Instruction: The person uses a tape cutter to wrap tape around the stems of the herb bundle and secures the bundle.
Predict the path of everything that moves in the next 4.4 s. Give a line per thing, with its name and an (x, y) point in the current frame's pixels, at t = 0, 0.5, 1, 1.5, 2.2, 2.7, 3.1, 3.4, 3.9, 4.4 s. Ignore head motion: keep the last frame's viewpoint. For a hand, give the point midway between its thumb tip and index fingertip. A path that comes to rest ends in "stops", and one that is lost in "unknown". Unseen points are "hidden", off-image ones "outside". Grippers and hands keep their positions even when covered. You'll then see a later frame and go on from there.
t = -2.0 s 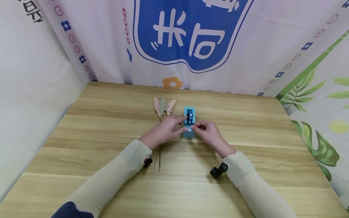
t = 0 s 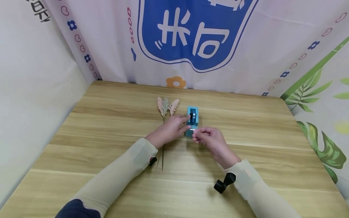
pink and green herb bundle: (166, 112) (166, 112) (166, 112) (166, 112) (166, 116) (167, 116) (166, 115) (166, 115) (164, 113) (156, 114)
left hand: (187, 122) (187, 121) (187, 121) (187, 121) (161, 135) (159, 133) (158, 132) (153, 129) (149, 123) (135, 130)
right hand: (189, 132) (189, 139) (190, 145) (190, 149) stops

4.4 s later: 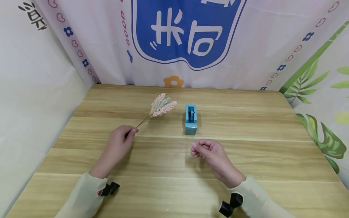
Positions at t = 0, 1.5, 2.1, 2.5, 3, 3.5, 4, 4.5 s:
pink and green herb bundle: (153, 114) (191, 145) (213, 140) stops
left hand: (133, 131) (174, 148) (185, 146) (185, 145) (185, 146) (186, 144) stops

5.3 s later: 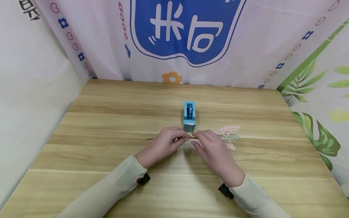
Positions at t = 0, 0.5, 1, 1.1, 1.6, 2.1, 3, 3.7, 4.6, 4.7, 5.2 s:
pink and green herb bundle: (219, 136) (224, 138) (225, 139) (225, 139) (230, 143) (230, 142) (230, 141) (228, 139) (230, 141) (230, 141) (229, 138)

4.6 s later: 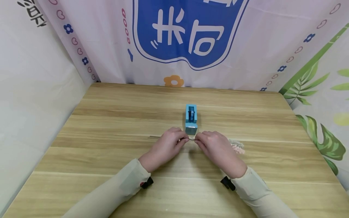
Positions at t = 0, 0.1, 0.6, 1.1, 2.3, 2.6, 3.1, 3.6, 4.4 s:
pink and green herb bundle: (232, 144) (232, 144) (231, 141) (230, 140) (229, 139) (229, 137) (228, 138) (228, 135) (226, 135)
left hand: (184, 141) (184, 141) (185, 140) (183, 140) (183, 138) (183, 137) (184, 136) (184, 135) (184, 133)

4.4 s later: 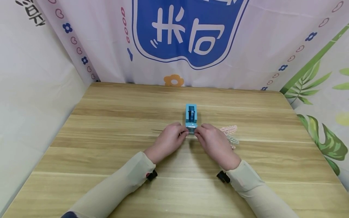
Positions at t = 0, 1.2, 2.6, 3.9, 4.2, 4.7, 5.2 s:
left hand: (184, 133) (184, 130) (185, 121) stops

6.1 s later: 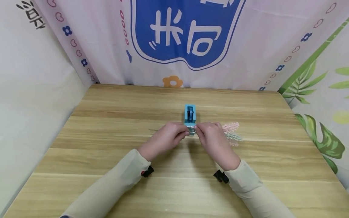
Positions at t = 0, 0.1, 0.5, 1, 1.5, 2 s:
pink and green herb bundle: (226, 133) (228, 133) (227, 133) (229, 135) (230, 135) (233, 143)
right hand: (190, 130) (191, 129) (188, 134) (188, 135) (186, 136) (187, 139)

